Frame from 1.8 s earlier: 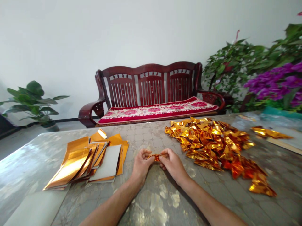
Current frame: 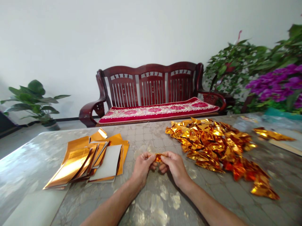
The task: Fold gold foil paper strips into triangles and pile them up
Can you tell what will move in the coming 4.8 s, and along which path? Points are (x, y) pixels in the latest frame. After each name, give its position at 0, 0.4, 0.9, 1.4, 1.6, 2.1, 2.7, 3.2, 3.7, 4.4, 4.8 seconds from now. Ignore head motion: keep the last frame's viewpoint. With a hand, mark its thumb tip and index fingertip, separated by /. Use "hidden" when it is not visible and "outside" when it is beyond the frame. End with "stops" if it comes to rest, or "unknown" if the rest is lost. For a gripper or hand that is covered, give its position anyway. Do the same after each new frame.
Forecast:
folded gold foil paper piece: (158, 158) (158, 160) (158, 158) (156, 152) (158, 153) (156, 153) (156, 156) (158, 156) (158, 159) (159, 159) (161, 160)
left hand: (157, 154)/(155, 159) (158, 155)/(155, 160) (158, 153)/(156, 158) (154, 150)/(154, 154) (155, 151)/(155, 155) (149, 147)/(153, 160) (148, 150)/(150, 146) (150, 151)/(154, 148) (154, 156)/(154, 155) (160, 156)/(160, 160) (160, 160)/(159, 160)
right hand: (160, 155)/(161, 159) (160, 157)/(161, 160) (160, 155)/(160, 158) (169, 153)/(165, 148) (168, 156)/(162, 152) (166, 156)/(162, 157) (166, 158)/(163, 159) (167, 158)/(163, 159) (167, 157)/(165, 158) (163, 158)/(162, 160) (163, 157)/(163, 161)

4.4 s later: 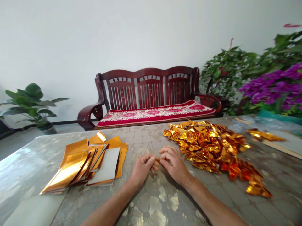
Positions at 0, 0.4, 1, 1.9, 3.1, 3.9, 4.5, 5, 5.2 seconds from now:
left hand: (158, 157)/(158, 162) (158, 161)/(157, 162) (158, 161)/(158, 163) (156, 161)/(157, 164) (152, 160)/(154, 164) (153, 160)/(154, 160) (153, 156)/(151, 152) (154, 159)/(152, 154) (155, 159)/(153, 154)
right hand: (161, 159)/(161, 162) (161, 158)/(161, 162) (161, 160)/(160, 161) (162, 161)/(161, 163) (167, 155)/(163, 154) (164, 157)/(162, 151) (162, 163)/(159, 155) (160, 161)/(156, 159) (160, 158)/(158, 161)

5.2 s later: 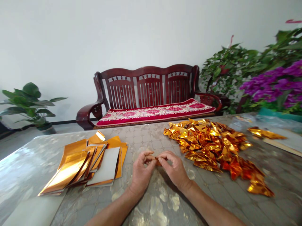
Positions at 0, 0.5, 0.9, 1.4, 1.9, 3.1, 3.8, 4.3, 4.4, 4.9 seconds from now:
left hand: (155, 159)/(153, 154) (156, 160)/(156, 157) (155, 160)/(155, 163) (154, 160)/(155, 163) (147, 153)/(150, 152) (151, 159)/(157, 155) (150, 159)/(156, 152) (151, 157)/(155, 157) (151, 157)/(156, 157) (150, 156)/(153, 155)
right hand: (160, 158)/(158, 161) (160, 159)/(158, 161) (160, 160)/(159, 163) (162, 162)/(158, 159) (166, 157)/(163, 152) (163, 158)/(156, 156) (162, 157)/(156, 157) stops

